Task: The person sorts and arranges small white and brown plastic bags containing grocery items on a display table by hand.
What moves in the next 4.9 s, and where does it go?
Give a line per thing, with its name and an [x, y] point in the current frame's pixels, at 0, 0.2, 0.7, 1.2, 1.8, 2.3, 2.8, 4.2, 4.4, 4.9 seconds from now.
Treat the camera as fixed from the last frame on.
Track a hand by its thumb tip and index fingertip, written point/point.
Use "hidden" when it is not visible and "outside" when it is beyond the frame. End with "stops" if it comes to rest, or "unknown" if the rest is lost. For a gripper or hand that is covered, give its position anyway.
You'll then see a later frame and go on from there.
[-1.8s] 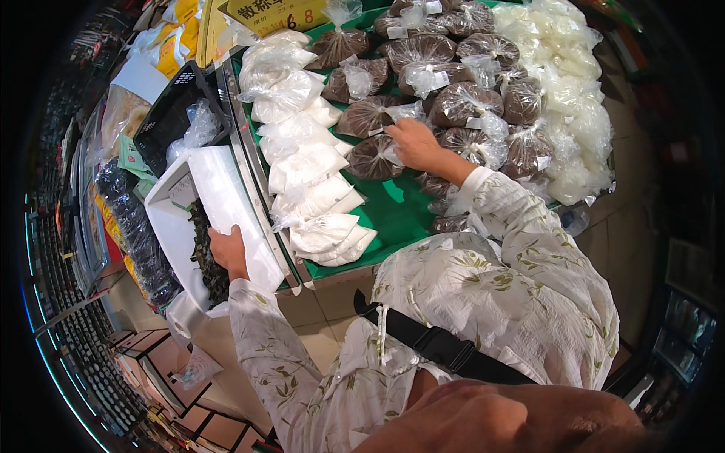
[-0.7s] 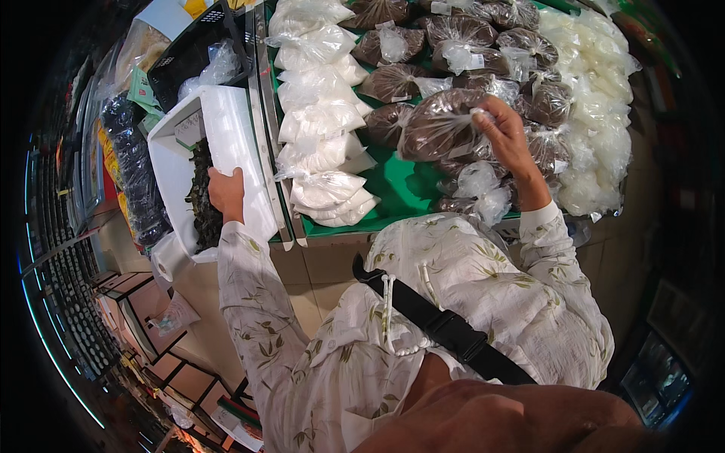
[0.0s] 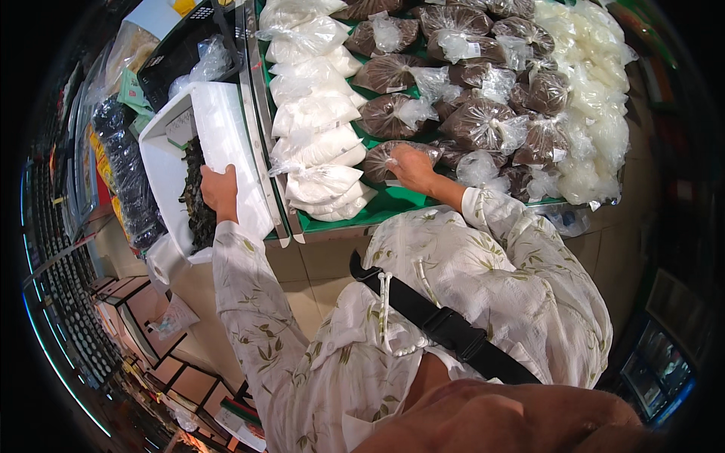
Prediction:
knotted clear bag of brown sugar: [476, 121] [476, 121] [476, 121] [476, 121] [471, 119] [423, 141] [403, 192] [410, 197] [412, 193] [407, 188]
left hand: [228, 167]/[211, 170] [228, 168]/[210, 171] [228, 166]/[210, 169] [231, 163]/[214, 167] [232, 164]/[216, 169] [230, 166]/[213, 171] [230, 166]/[212, 171] [414, 222]/[407, 189] [412, 208]/[406, 190] [405, 196]/[406, 191]
right hand: [388, 165]/[395, 161] [393, 158]/[399, 156] [402, 156]/[406, 152] [494, 128]/[504, 115] [497, 117]/[498, 113] [456, 134]/[452, 127] [412, 181]/[411, 179] [399, 167]/[400, 156] [394, 162]/[400, 153] [395, 161]/[402, 154]

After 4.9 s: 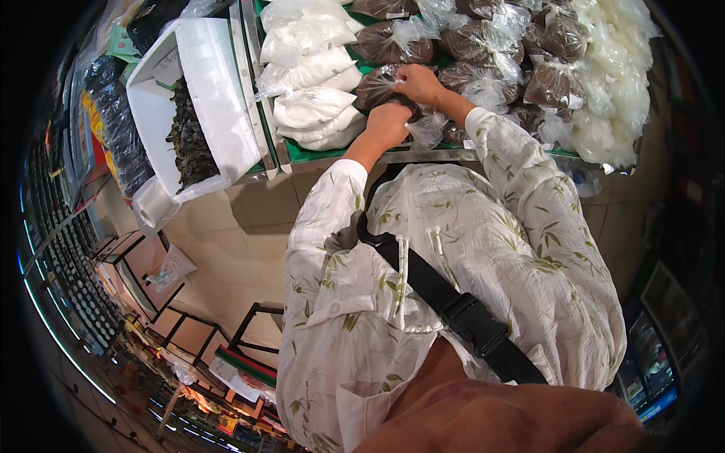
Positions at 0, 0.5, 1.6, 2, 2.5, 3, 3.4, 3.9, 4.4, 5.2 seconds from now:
knotted clear bag of brown sugar: [553, 85] [553, 85] [553, 85] [553, 85] [553, 85] [542, 75] [542, 76] [543, 89] [444, 84] [391, 100]
left hand: [403, 126]/[405, 121] [402, 132]/[405, 122] [386, 128]/[383, 130] [381, 130]/[377, 130] [384, 126]/[379, 126] [367, 131]/[362, 132] [347, 141]/[344, 143] [335, 152]/[332, 154] [411, 141]/[405, 108] [401, 135]/[400, 126]
right hand: [394, 88]/[401, 82] [418, 89]/[416, 72] [487, 133]/[499, 121] [487, 121]/[489, 125] [529, 84]/[533, 88] [555, 58]/[568, 56] [562, 58]/[572, 64] [572, 65]/[567, 74] [504, 56]/[499, 69] [423, 69]/[420, 77]

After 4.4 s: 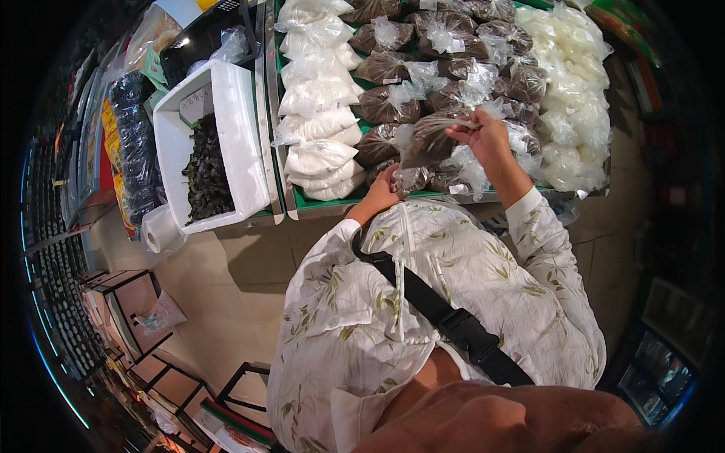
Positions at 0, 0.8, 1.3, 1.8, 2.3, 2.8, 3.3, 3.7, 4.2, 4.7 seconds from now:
knotted clear bag of brown sugar: [431, 138] [382, 158] [398, 154] [413, 150] [411, 157] [420, 163] [431, 160] [404, 155] stops
knotted clear bag of brown sugar: [461, 137] [461, 137] [461, 137] [461, 137] [461, 137] [461, 137] [450, 137] [448, 138] [396, 133] [386, 141]
left hand: [403, 197]/[397, 167] [395, 191]/[394, 184] [397, 174]/[389, 146] [399, 155]/[398, 150] [380, 163]/[382, 163] [395, 164]/[389, 162] [399, 166]/[389, 159] [398, 168]/[392, 159] [398, 165]/[389, 155] [398, 198]/[391, 170]
right hand: [477, 109]/[474, 120] [412, 129]/[410, 137] [400, 148]/[406, 145] [428, 177]/[431, 167] [405, 154]/[405, 152] [429, 138]/[422, 132] [469, 139]/[461, 130] [471, 130]/[466, 124] [416, 113]/[413, 119] [395, 125]/[398, 124]

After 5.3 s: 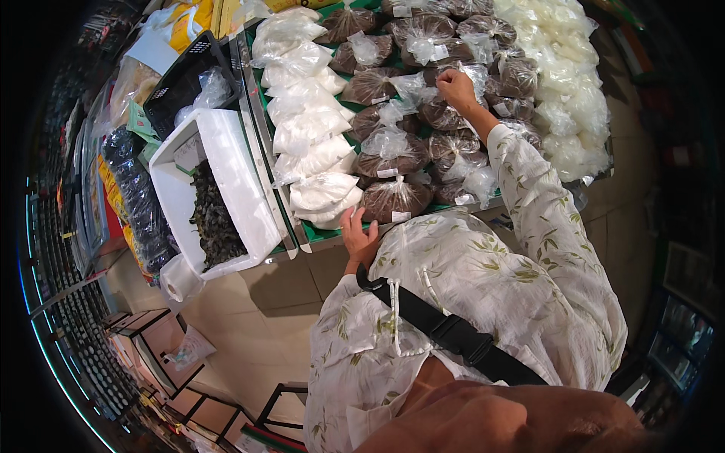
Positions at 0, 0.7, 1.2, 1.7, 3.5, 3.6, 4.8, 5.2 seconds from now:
knotted clear bag of brown sugar: [447, 111] [448, 109] [449, 114] [426, 174] [383, 126] stops
knotted clear bag of brown sugar: [442, 75] [442, 75] [442, 75] [442, 75] [443, 72] [442, 72] [370, 89] [372, 94]
left hand: [374, 224]/[361, 210] [301, 235]/[311, 246] [303, 233]/[312, 242] [370, 223]/[354, 213] [356, 225]/[352, 222] [352, 232]/[348, 230] [303, 246]/[316, 249] [303, 248]/[314, 250]
right hand: [438, 84]/[440, 85] [469, 115]/[469, 107] [469, 106]/[465, 105] [449, 151]/[442, 153] [441, 70]/[442, 60] [444, 65]/[445, 54] [367, 67]/[376, 73] [363, 75]/[373, 77]

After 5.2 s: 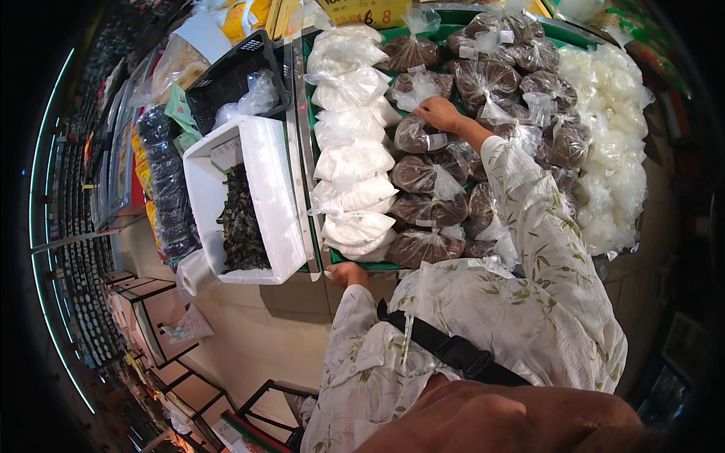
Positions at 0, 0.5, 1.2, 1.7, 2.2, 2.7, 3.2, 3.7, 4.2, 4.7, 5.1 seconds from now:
knotted clear bag of brown sugar: [427, 174] [427, 174] [427, 174] [442, 169] [441, 171] [447, 167] stops
knotted clear bag of brown sugar: [420, 134] [423, 135] [425, 136] [452, 93] [442, 125] [430, 127] [454, 121] stops
knotted clear bag of brown sugar: [485, 82] [485, 82] [485, 82] [485, 82] [485, 82] [485, 82] [477, 81] [482, 80] [480, 76] [477, 75] [459, 78]
left hand: [325, 270]/[336, 272] [324, 267]/[334, 271] [360, 270]/[347, 270] [432, 160]/[424, 159] [420, 160]/[415, 158] [437, 172]/[420, 143] [433, 165]/[424, 132] unknown
right hand: [414, 112]/[423, 115] [428, 123]/[431, 104] [415, 123]/[423, 120] [447, 83]/[452, 92] [428, 117]/[433, 120] [418, 114]/[426, 111] [486, 82]/[483, 78] [481, 104]/[473, 103] [475, 95]/[471, 93] [487, 56]/[484, 62] [459, 57]/[459, 67]

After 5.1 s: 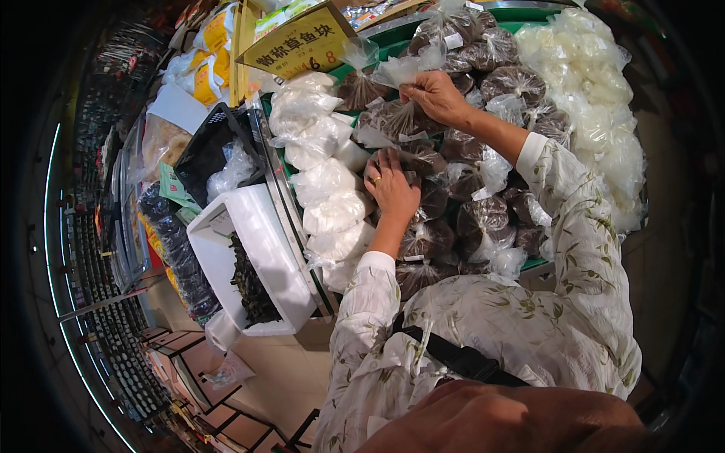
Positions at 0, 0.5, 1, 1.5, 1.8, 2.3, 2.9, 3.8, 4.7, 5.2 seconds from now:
knotted clear bag of brown sugar: [402, 119] [372, 137] [381, 129] [391, 126] stops
knotted clear bag of brown sugar: [424, 63] [424, 63] [424, 63] [424, 63] [424, 63] [432, 64] [387, 116] [353, 113] [363, 102] [373, 96]
left hand: [417, 179]/[391, 150] [417, 176]/[391, 154] [411, 182]/[388, 152] [414, 180]/[389, 149] [413, 179]/[387, 150] [419, 179]/[392, 149] [416, 181]/[387, 151] [416, 165]/[382, 136] [412, 165]/[384, 134] [385, 242]/[359, 224]
right hand: [404, 88]/[409, 97] [363, 113]/[367, 119] [373, 112]/[381, 119] [430, 88]/[425, 84] [440, 65]/[438, 46] [443, 47]/[442, 45] [393, 87]/[396, 94] [351, 89]/[355, 92] [394, 89]/[393, 77] [509, 151]/[504, 140]

